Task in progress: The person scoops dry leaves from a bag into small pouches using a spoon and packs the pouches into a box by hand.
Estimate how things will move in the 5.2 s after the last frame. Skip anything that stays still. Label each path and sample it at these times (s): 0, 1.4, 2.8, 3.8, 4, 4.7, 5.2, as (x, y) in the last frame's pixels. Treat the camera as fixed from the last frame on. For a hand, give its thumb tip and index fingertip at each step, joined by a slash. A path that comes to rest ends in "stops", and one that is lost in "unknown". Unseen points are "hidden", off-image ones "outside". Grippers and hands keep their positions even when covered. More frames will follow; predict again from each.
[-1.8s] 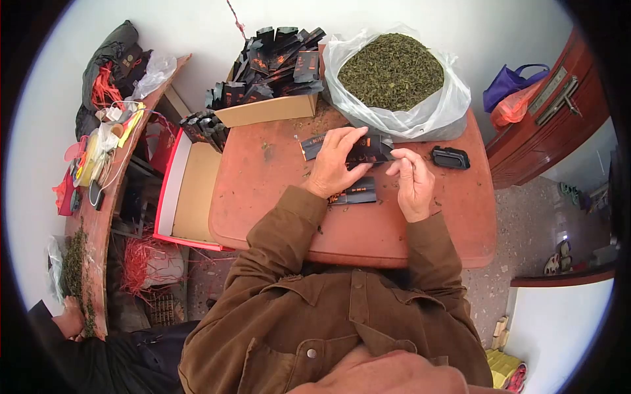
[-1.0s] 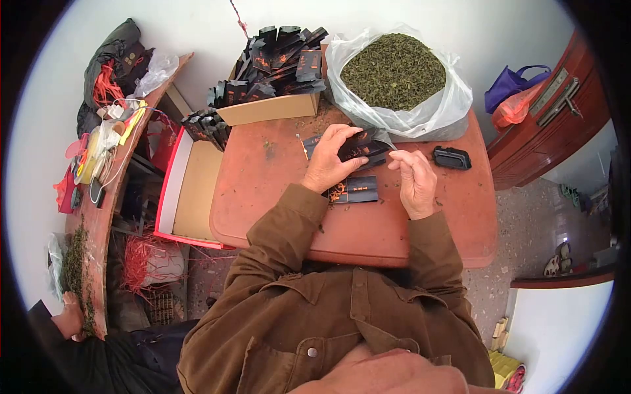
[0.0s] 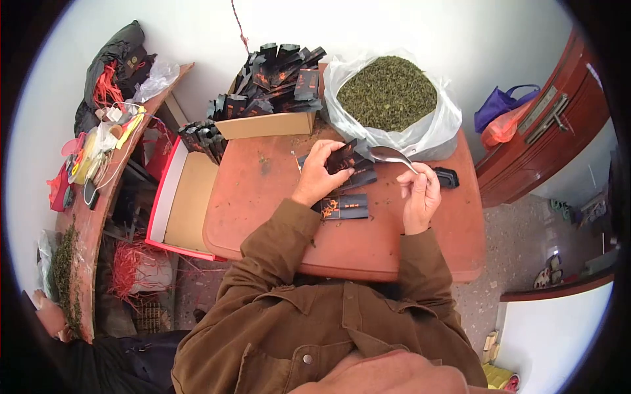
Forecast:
metal spoon: (398, 158) (376, 171) (386, 133) (398, 120) (400, 118) (353, 128) (363, 132)
black pouch with orange print: (342, 159) (353, 168) (335, 143) (333, 141) (334, 142) (335, 144) (346, 150)
left hand: (349, 172)/(342, 149) (358, 186)/(359, 155) (343, 157)/(329, 133) (342, 156)/(328, 132) (344, 157)/(329, 132) (345, 158)/(330, 131) (352, 171)/(343, 136)
right hand: (421, 175)/(413, 163) (392, 179)/(386, 172) (402, 141)/(397, 133) (384, 103)/(383, 116) (404, 98)/(402, 111) (372, 132)/(369, 128) (368, 121)/(363, 130)

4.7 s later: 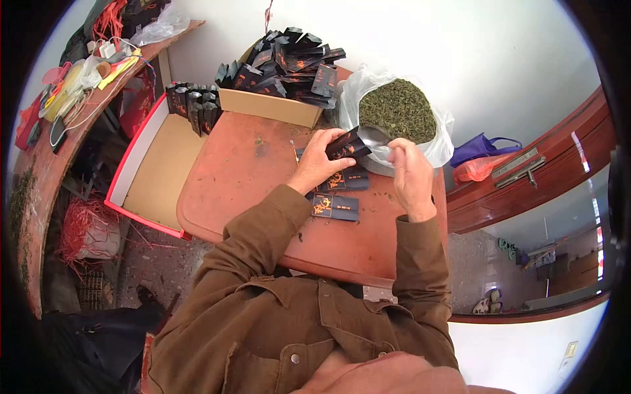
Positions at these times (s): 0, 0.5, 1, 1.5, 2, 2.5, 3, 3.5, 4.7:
metal spoon: (381, 139) (381, 144) (386, 141) (403, 143) (400, 136) (377, 145) stops
black pouch with orange print: (346, 147) (356, 155) (352, 152) (346, 143) (347, 144) (350, 148) (350, 153) stops
left hand: (353, 162)/(344, 133) (356, 176)/(356, 141) (354, 168)/(352, 138) (349, 160)/(344, 131) (350, 161)/(344, 132) (354, 166)/(348, 133) (355, 168)/(349, 141) (354, 166)/(354, 145) (351, 172)/(350, 140)
right hand: (397, 148)/(393, 144) (390, 137)/(380, 142) (408, 137)/(399, 138) (413, 124)/(409, 136) (409, 137)/(407, 136) (393, 142)/(384, 144) (375, 153)/(369, 148) (393, 152)/(384, 150) (398, 148)/(386, 146)

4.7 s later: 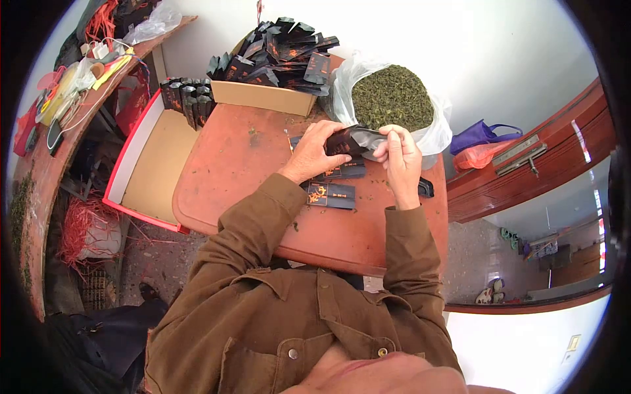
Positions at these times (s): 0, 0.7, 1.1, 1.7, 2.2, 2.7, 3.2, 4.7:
metal spoon: (375, 134) (375, 137) (375, 134) (403, 118) (386, 126) (397, 123) (379, 124) (398, 123)
black pouch with orange print: (347, 143) (346, 141) (345, 138) (340, 135) stops
left hand: (346, 159)/(344, 127) (347, 158)/(341, 129) (344, 153)/(338, 126) (342, 151)/(336, 125) stops
right hand: (392, 132)/(380, 131) (390, 138)/(381, 134) (385, 139)/(381, 133) (426, 117)/(418, 113) (402, 121)/(392, 122) (418, 119)/(407, 119) (393, 118)/(386, 118) (418, 120)/(409, 119)

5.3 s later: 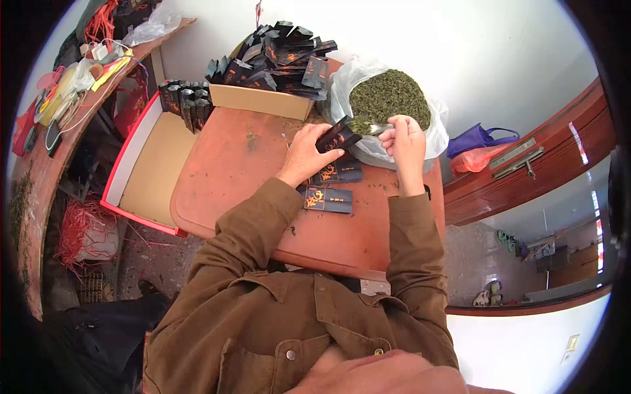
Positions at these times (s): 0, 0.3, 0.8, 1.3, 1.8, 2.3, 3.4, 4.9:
metal spoon: (381, 128) (360, 131) (389, 129) (393, 131) (374, 133) (392, 135) (368, 133) (402, 163)
black pouch with orange print: (337, 137) (338, 138) (339, 137) (338, 138) (338, 138) (339, 138) (338, 139) (169, 114)
left hand: (340, 153)/(330, 129) (340, 153)/(331, 130) (341, 153)/(330, 130) (340, 154)/(331, 130) (339, 155)/(330, 130) (340, 154)/(329, 129) (341, 155)/(331, 132) (176, 123)/(167, 117)
right hand: (399, 119)/(389, 120) (366, 138)/(365, 130) (393, 120)/(386, 129) (414, 124)/(404, 127) (387, 125)/(382, 129) (412, 120)/(406, 129) (374, 139)/(378, 139) (416, 169)/(414, 166)

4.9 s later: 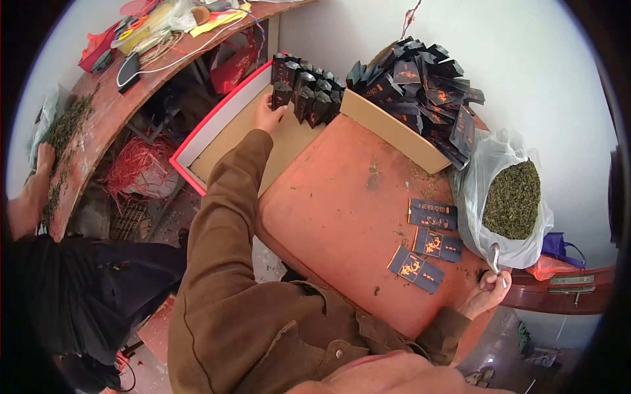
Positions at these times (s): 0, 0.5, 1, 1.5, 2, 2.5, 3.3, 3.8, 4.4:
metal spoon: (496, 264) (491, 262) (493, 262) (490, 261) (486, 256) (492, 263) (487, 268) (483, 267) (476, 269)
black pouch with orange print: (281, 96) (292, 92) (295, 97) stops
black pouch with orange print: (433, 214) (433, 214) (433, 214) (433, 214) (442, 213) (448, 225) (460, 239) (457, 241) (453, 239)
left hand: (285, 106)/(276, 95) (295, 102)/(280, 88) (292, 108)/(278, 95) (383, 160)/(389, 140) (433, 224)/(444, 198) (439, 240)/(461, 216) (455, 256)/(479, 232) (455, 260)/(479, 236) (448, 253)/(473, 237)
right hand: (503, 277)/(503, 273) (500, 274)/(499, 270) (500, 274)/(499, 269) (503, 276)/(500, 266) (499, 270)/(495, 260) (496, 282)/(494, 269) (497, 281)/(492, 270) (497, 281)/(491, 270) (479, 283)/(478, 275)

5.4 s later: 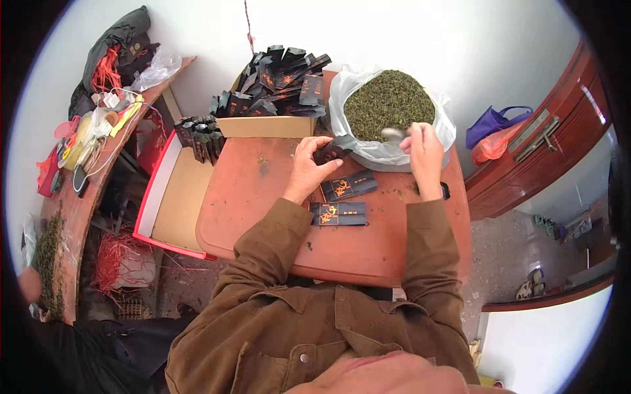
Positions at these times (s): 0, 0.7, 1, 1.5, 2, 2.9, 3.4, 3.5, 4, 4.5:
metal spoon: (398, 135) (388, 133) (388, 137) (355, 148) (394, 132) (381, 136) (356, 138) (374, 127) (377, 136) (388, 133)
right hand: (415, 124)/(410, 131) (406, 129)/(398, 131) (411, 128)/(400, 132) (359, 146)/(358, 143) (406, 121)/(402, 125) (398, 124)/(389, 128) (368, 133)/(365, 132) (392, 117)/(387, 118) (388, 127)/(382, 130) (408, 125)/(399, 126)

